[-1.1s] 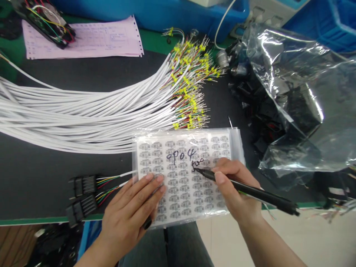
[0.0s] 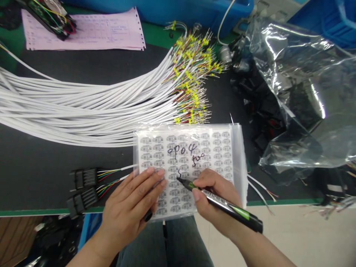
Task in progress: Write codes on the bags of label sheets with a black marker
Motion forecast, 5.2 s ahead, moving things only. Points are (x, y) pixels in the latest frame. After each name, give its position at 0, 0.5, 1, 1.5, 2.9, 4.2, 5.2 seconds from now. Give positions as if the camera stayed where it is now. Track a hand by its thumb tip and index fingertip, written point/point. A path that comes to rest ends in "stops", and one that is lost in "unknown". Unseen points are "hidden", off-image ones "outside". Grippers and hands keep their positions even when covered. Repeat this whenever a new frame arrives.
black marker: (220, 204) (234, 207) (255, 210) (262, 188) (250, 160) (233, 204) (228, 205)
black marker cap: (147, 216) (148, 216) (148, 216) (147, 215) (146, 214) (125, 194) (101, 195)
bag of label sheets (0P04 NO 5V): (190, 171) (190, 171) (190, 171) (190, 171) (190, 171) (188, 173) (177, 170)
left hand: (154, 194)/(166, 183) (153, 194)/(165, 183) (153, 194)/(166, 183) (151, 194)/(165, 183) (152, 197)/(163, 183) (140, 183)/(135, 168) (124, 186)/(127, 181)
right hand: (197, 189)/(197, 188) (209, 188)/(211, 188) (232, 192)/(231, 190) (249, 176)/(233, 162) (223, 152)/(225, 152) (219, 197)/(227, 183) (211, 196)/(221, 188)

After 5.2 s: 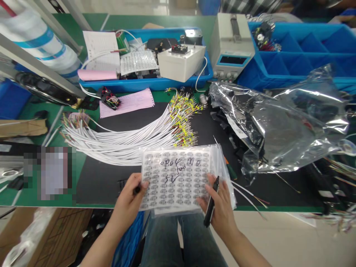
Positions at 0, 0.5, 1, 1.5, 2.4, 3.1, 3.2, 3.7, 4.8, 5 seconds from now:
black marker: (211, 202) (213, 201) (213, 202) (204, 189) (195, 180) (195, 179) (194, 180) (191, 180) (198, 179) (198, 179)
black marker cap: (136, 190) (144, 196) (151, 203) (158, 208) stops
bag of label sheets (0P04 NO 5V): (178, 179) (163, 150) (149, 123) stops
right hand: (202, 198)/(204, 189) (205, 196)/(208, 184) (206, 196)/(206, 185) (191, 184)/(186, 174) (184, 176)/(183, 172) (185, 173)/(183, 171) (184, 174)/(182, 171) (181, 175)/(179, 172) (188, 173)/(186, 173) (189, 172)/(186, 171)

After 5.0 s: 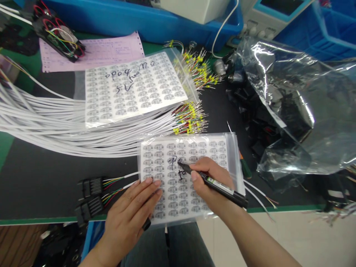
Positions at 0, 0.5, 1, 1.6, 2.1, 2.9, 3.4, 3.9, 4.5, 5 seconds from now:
black marker: (214, 184) (225, 181) (224, 183) (249, 184) (242, 180) (228, 232) (219, 227) (220, 224) (241, 215) (203, 223)
right hand: (197, 172)/(194, 169) (206, 169)/(204, 168) (204, 171)/(202, 170) (227, 170)/(222, 163) (220, 169)/(218, 164) (204, 215)/(203, 208) (198, 210)/(196, 206) (198, 206)/(196, 202) (216, 200)/(216, 196) (185, 207)/(182, 203)

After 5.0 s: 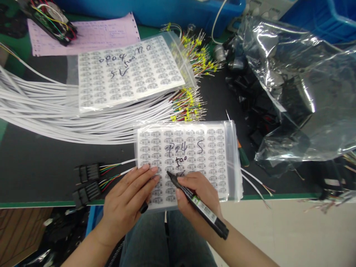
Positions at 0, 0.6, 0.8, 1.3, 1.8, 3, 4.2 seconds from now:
black marker: (198, 204) (249, 208) (235, 201) (201, 200) (244, 207) (278, 127) (227, 192)
black marker cap: (144, 208) (137, 208) (114, 206) (117, 195) (57, 238) (4, 136) (131, 180)
bag of label sheets (0P04 S 5V): (185, 164) (185, 164) (187, 167) (178, 170) (174, 178) (132, 55) (132, 55)
bag of label sheets (0P01 S 9-35): hidden hidden hidden hidden (193, 130) (193, 130) (187, 168)
left hand: (147, 189)/(158, 179) (140, 188)/(149, 177) (129, 190)/(131, 176) (136, 182)/(132, 173) (92, 207)/(91, 193) (53, 124)/(57, 107) (144, 169)/(139, 165)
right hand: (181, 191)/(178, 186) (222, 189)/(222, 174) (219, 191)/(224, 175) (193, 193)/(191, 184) (218, 190)/(250, 184) (245, 97)/(248, 86) (212, 179)/(210, 163)

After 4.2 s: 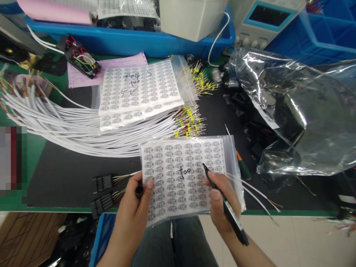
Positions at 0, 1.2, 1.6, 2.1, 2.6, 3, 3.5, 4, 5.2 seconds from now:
black marker: (226, 205) (211, 175) (211, 172) (212, 172) (201, 178) (197, 174) (205, 173) (211, 177) (233, 176)
left hand: (151, 180)/(146, 176) (147, 183)/(151, 170) (145, 183)/(148, 170) (146, 183)/(151, 168) stops
right hand: (213, 192)/(210, 177) (196, 168)/(193, 160) (197, 164)/(197, 162) (196, 165)/(194, 159) (186, 170)/(185, 166) (185, 169)/(185, 165) (191, 167)/(191, 163) (196, 169)/(196, 167) (218, 165)/(218, 163)

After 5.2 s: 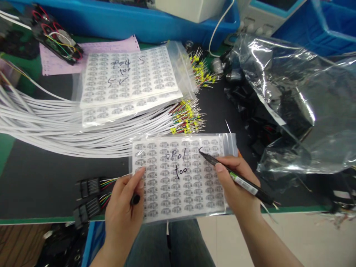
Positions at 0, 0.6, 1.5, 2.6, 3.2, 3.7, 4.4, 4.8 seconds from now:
black marker: (236, 177) (237, 207) (214, 219) (216, 220) (236, 213) (264, 219) (230, 203) (236, 209)
black marker cap: (135, 200) (135, 200) (135, 200) (135, 199) (135, 199) (134, 199) (118, 195) (116, 207)
bag of label sheets (0P01 S 9-35): (184, 177) (184, 177) (184, 177) (184, 177) (184, 177) (184, 179) (185, 185) (182, 184)
left hand: (139, 186)/(144, 169) (138, 185)/(144, 170) (139, 185)/(143, 169) (140, 184)/(143, 169) (147, 181)/(145, 163) (141, 183)/(143, 169) (137, 182)/(135, 172) (138, 192)/(137, 182)
right hand: (219, 165)/(219, 163) (217, 193)/(217, 187) (197, 208)/(196, 202) (202, 208)/(200, 204) (217, 204)/(217, 201) (241, 202)/(239, 194) (212, 200)/(218, 191) (216, 201)/(226, 193)

